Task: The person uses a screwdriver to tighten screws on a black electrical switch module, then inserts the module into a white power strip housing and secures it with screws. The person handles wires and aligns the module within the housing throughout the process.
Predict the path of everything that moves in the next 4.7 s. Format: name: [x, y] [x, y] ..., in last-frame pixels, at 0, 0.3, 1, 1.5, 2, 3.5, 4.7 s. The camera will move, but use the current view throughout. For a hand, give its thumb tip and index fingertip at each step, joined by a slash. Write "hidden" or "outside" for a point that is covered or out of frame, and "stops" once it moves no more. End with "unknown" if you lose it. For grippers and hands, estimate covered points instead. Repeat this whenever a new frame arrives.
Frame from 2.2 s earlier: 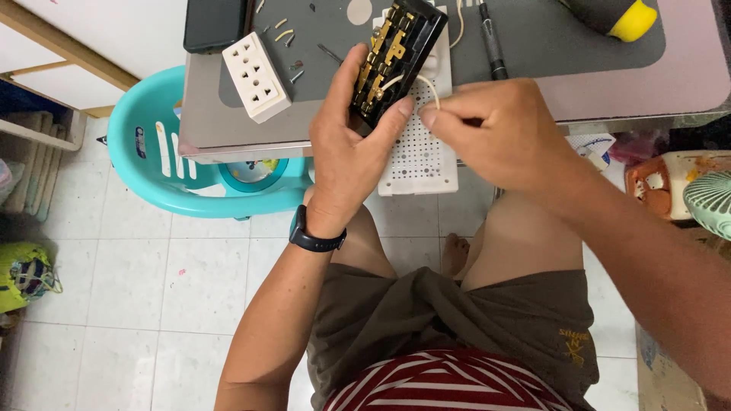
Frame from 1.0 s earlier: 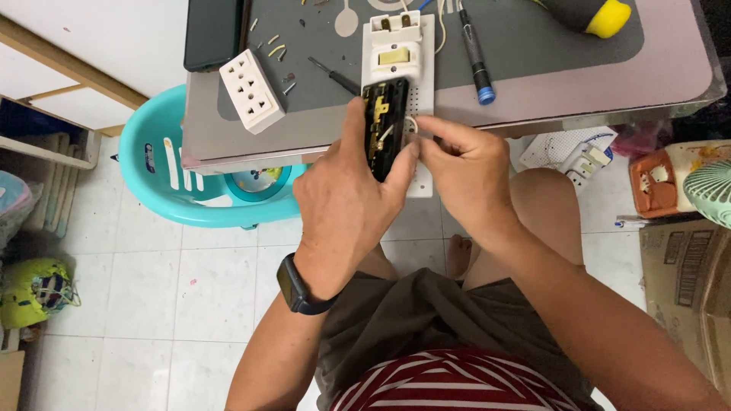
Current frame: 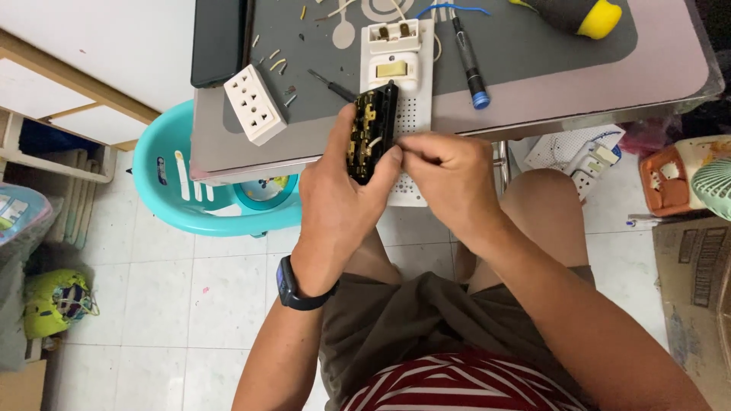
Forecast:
black socket module with brass contacts: [372, 132] [382, 136] [377, 143] [396, 145] [406, 176] [368, 145] [358, 172]
white mounting board with switch and fuse holder: [396, 105] [396, 105] [397, 113] [400, 118] [400, 122] [383, 97] [389, 114]
left hand: [393, 153]/[356, 106] [403, 159]/[357, 108] [399, 165]/[352, 113] [408, 156]/[378, 117] [405, 205]/[380, 157] [353, 167]/[360, 117] [332, 182]/[360, 141]
right hand: [405, 149]/[396, 160] [431, 166]/[429, 158] [405, 149]/[382, 148] [426, 129]/[387, 155] [406, 202]/[407, 174] [423, 180]/[404, 144] [413, 195]/[405, 205]

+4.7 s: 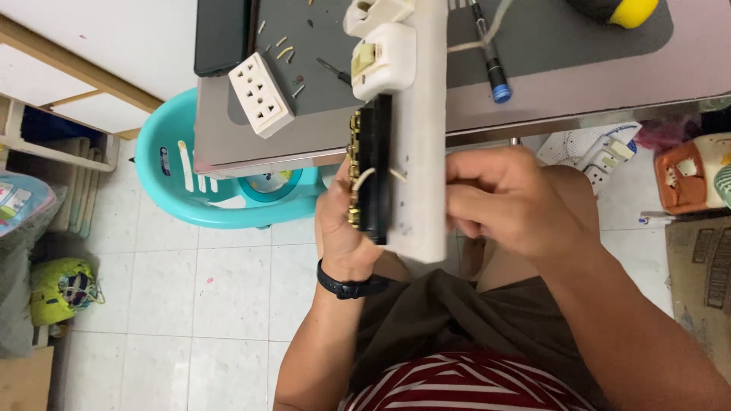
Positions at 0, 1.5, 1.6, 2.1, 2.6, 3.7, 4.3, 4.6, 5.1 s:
black socket module with brass contacts: [370, 169] [380, 171] [391, 170] [433, 189] [438, 202] [452, 209] [455, 218] [457, 220] [467, 215]
white mounting board with switch and fuse holder: [409, 108] [355, 116] [366, 112] [427, 120] [440, 123] [462, 131] [460, 140] [459, 141] [467, 140]
left hand: [343, 179]/[372, 136] [379, 181]/[354, 134] [391, 181]/[357, 138] [434, 217]/[392, 135] [439, 229]/[404, 143] [446, 222]/[429, 173] [460, 239]/[439, 182] [464, 243]/[439, 183] [479, 235]/[460, 181]
right hand: [431, 196]/[421, 206] [409, 238]/[439, 172] [413, 237]/[432, 150] [439, 266]/[462, 102] [443, 265]/[466, 123] [441, 269]/[503, 158] [450, 277]/[498, 180] [462, 284]/[503, 196] [466, 276]/[509, 188]

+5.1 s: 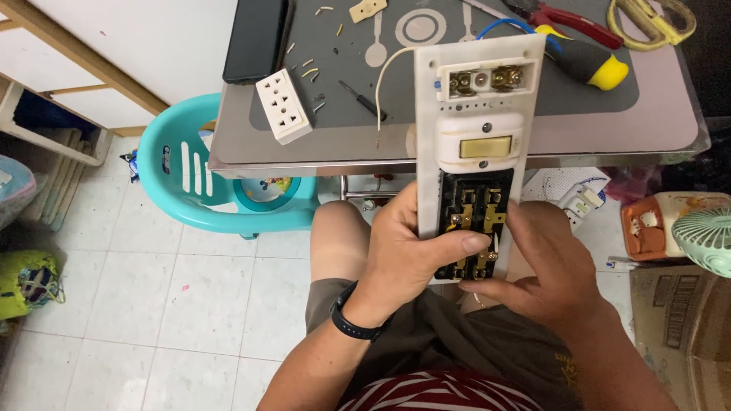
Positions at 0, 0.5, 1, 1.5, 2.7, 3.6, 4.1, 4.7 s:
black socket module with brass contacts: [472, 225] [474, 221] [484, 229] [472, 232] [476, 204] [485, 213] [483, 216] [478, 214]
white mounting board with switch and fuse holder: [476, 160] [475, 155] [489, 164] [479, 163] [468, 138] [490, 152] [480, 153] [477, 151]
left hand: [485, 238]/[469, 193] [485, 236]/[472, 183] [495, 247]/[477, 191] [474, 244]/[463, 188] [495, 214]/[460, 187] [508, 232]/[472, 191] [498, 237]/[463, 186] [490, 229]/[464, 179]
right hand: [463, 284]/[508, 205] [471, 282]/[519, 208] [480, 290]/[518, 203] [475, 289]/[512, 210] [462, 265]/[502, 185] [464, 263]/[507, 226] [460, 259]/[497, 227] [456, 256]/[490, 231]

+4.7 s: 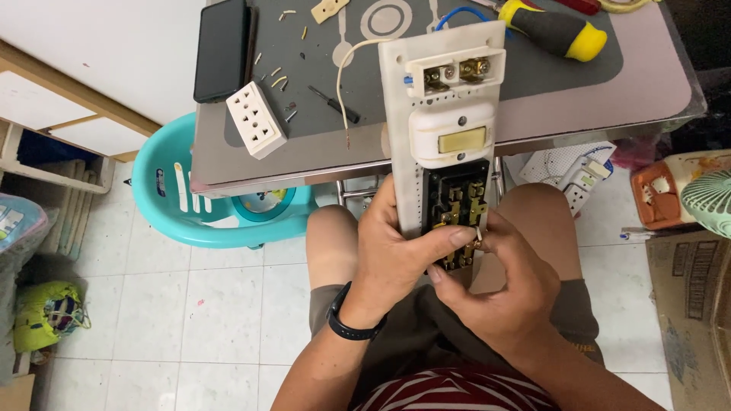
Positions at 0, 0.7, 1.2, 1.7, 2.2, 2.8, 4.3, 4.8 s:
black socket module with brass contacts: [456, 215] [446, 217] [448, 219] [440, 219] [440, 218] [443, 223] [435, 237] [447, 245]
white mounting board with switch and fuse holder: [448, 148] [443, 149] [442, 151] [432, 150] [432, 152] [438, 155] [438, 171] [460, 181]
left hand: [466, 231]/[436, 180] [457, 216]/[440, 180] [459, 223]/[440, 185] [451, 222]/[431, 191] [451, 220]/[437, 192] [457, 231]/[438, 193] [440, 249]/[431, 194] [457, 264]/[442, 207]
right hand: [442, 258]/[472, 230] [441, 258]/[473, 241] [437, 261]/[476, 244] [434, 263]/[473, 245] [434, 263]/[477, 241] [431, 268]/[473, 242] [413, 283]/[465, 257] [454, 230]/[483, 238]

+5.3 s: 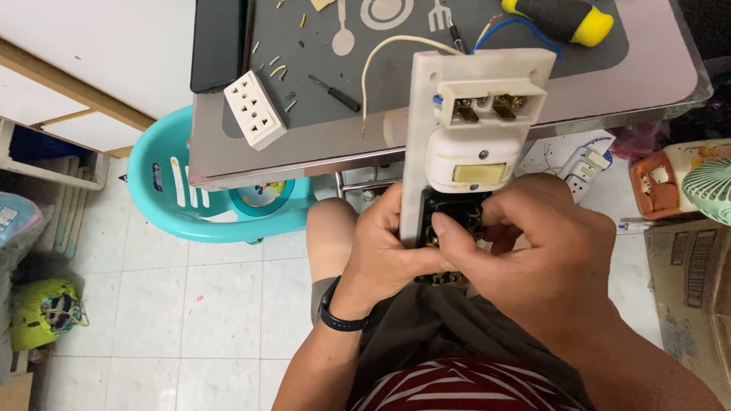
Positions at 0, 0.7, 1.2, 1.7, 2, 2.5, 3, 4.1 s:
black socket module with brass contacts: [448, 231] [443, 232] [402, 189] [385, 199] [381, 204] [367, 205] [371, 200] [374, 200]
white mounting board with switch and fuse holder: [466, 171] [458, 171] [382, 134] [356, 153] [351, 153] [335, 159] [337, 154] [344, 151]
left hand: [460, 254]/[440, 190] [450, 246]/[435, 202] [385, 182]/[392, 153] [367, 208]/[367, 165] [359, 214]/[357, 165] [346, 215]/[350, 177] [349, 212]/[349, 191] [364, 208]/[351, 174]
right hand: [455, 209]/[497, 242] [448, 204]/[487, 236] [450, 247]/[465, 215] [390, 258]/[457, 199] [394, 258]/[443, 222] [385, 252]/[424, 224] [393, 249]/[429, 209] [391, 244]/[420, 204]

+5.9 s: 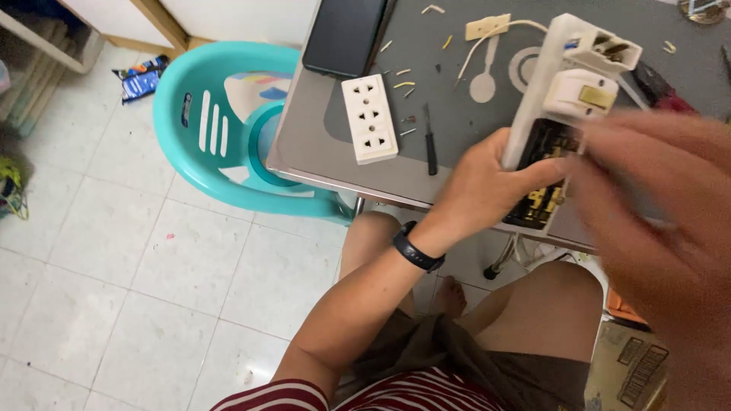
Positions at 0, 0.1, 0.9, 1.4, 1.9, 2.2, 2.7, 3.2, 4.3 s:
black socket module with brass contacts: [544, 175] [522, 213] [526, 199] [536, 189] [540, 171] [541, 176] [538, 178] [528, 163] [526, 162]
white mounting board with switch and fuse holder: [560, 123] [568, 75] [549, 105] [563, 108] [560, 122] [558, 125] [550, 125] [533, 126] [540, 121]
slim black screwdriver with blue cap: [598, 195] [598, 195] [598, 195] [598, 195] [598, 195] [598, 195] [598, 195] [598, 195] outside
small metal screw: hidden hidden hidden hidden [603, 126] [567, 124] hidden hidden [522, 109]
left hand: [551, 162]/[536, 162] [539, 162]/[527, 164] [533, 165]/[508, 165] [558, 156]/[528, 158] [560, 158]/[539, 158] [561, 165]/[531, 165] [565, 158]/[518, 168] [543, 139]/[525, 148] [538, 139]/[535, 136]
right hand: [537, 120]/[532, 136] [494, 114]/[502, 141] [423, 95]/[429, 102] [451, 56]/[438, 55] [639, 101]/[623, 91] [582, 130]/[564, 121] [561, 131]/[552, 127] [527, 95]/[549, 117] outside

